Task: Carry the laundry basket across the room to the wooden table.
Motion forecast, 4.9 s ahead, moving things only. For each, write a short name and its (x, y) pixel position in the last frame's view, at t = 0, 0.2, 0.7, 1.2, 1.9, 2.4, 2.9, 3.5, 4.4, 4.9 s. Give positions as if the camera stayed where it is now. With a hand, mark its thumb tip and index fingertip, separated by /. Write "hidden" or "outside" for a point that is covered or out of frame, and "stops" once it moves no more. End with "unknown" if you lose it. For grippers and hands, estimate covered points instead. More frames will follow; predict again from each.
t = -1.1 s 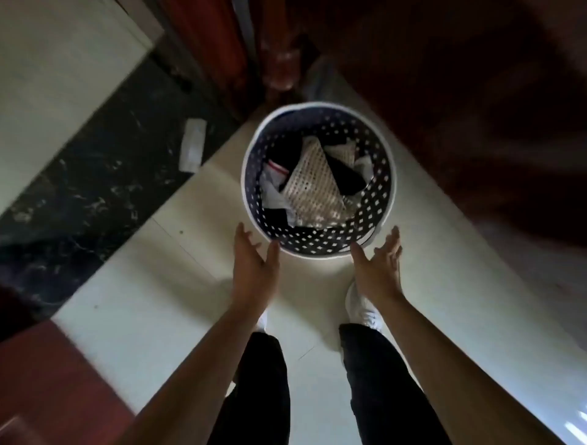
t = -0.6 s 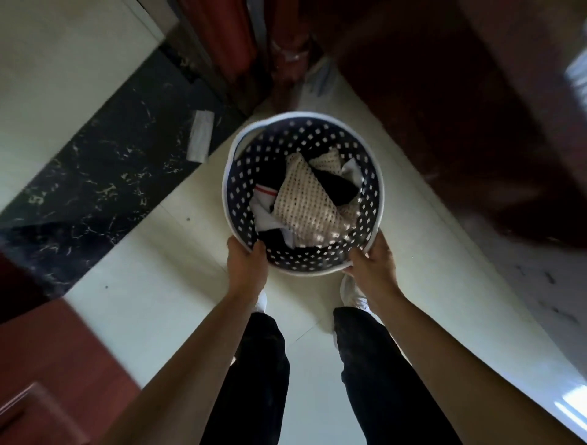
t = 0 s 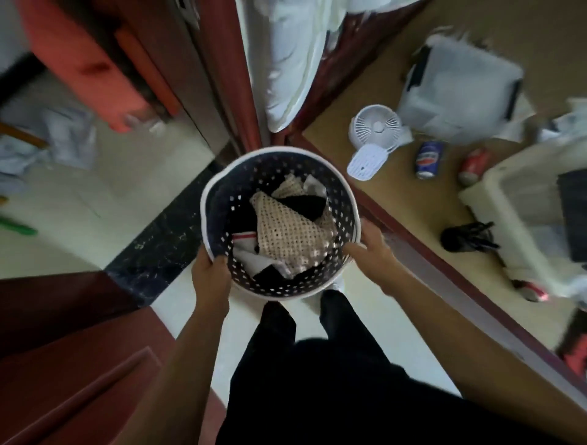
round perforated laundry basket with clothes: (281, 223) (294, 221) outside outside hidden hidden outside outside outside outside
left hand: (224, 260)/(221, 239) (214, 261)/(209, 226) (467, 422)/(511, 334) outside outside outside outside outside outside outside
right hand: (338, 243)/(336, 220) (375, 263)/(380, 222) outside outside unknown

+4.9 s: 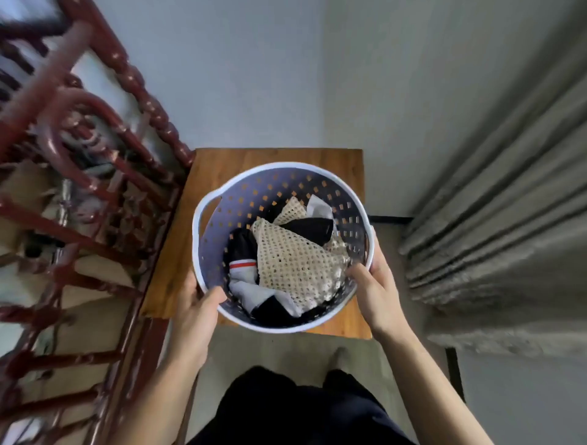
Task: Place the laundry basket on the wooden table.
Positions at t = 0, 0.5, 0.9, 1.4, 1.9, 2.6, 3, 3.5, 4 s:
round perforated laundry basket with clothes: (283, 247) (210, 191) (218, 167) (216, 161) (211, 150) (203, 137) (193, 128) stops
left hand: (222, 294)/(220, 261) (170, 229)/(172, 212) (179, 198)/(178, 186) (201, 201)/(183, 188) (190, 187)/(174, 177) (203, 188)/(201, 189) (189, 174)/(187, 177) (189, 172)/(182, 166) (187, 173)/(182, 163)
right hand: (350, 272)/(342, 233) (267, 213)/(261, 184) (256, 182)/(261, 166) (247, 184)/(273, 164) (230, 186)/(249, 164) (234, 170)/(249, 154) (223, 150)/(234, 140) (220, 154)/(232, 144) (224, 156)/(230, 150)

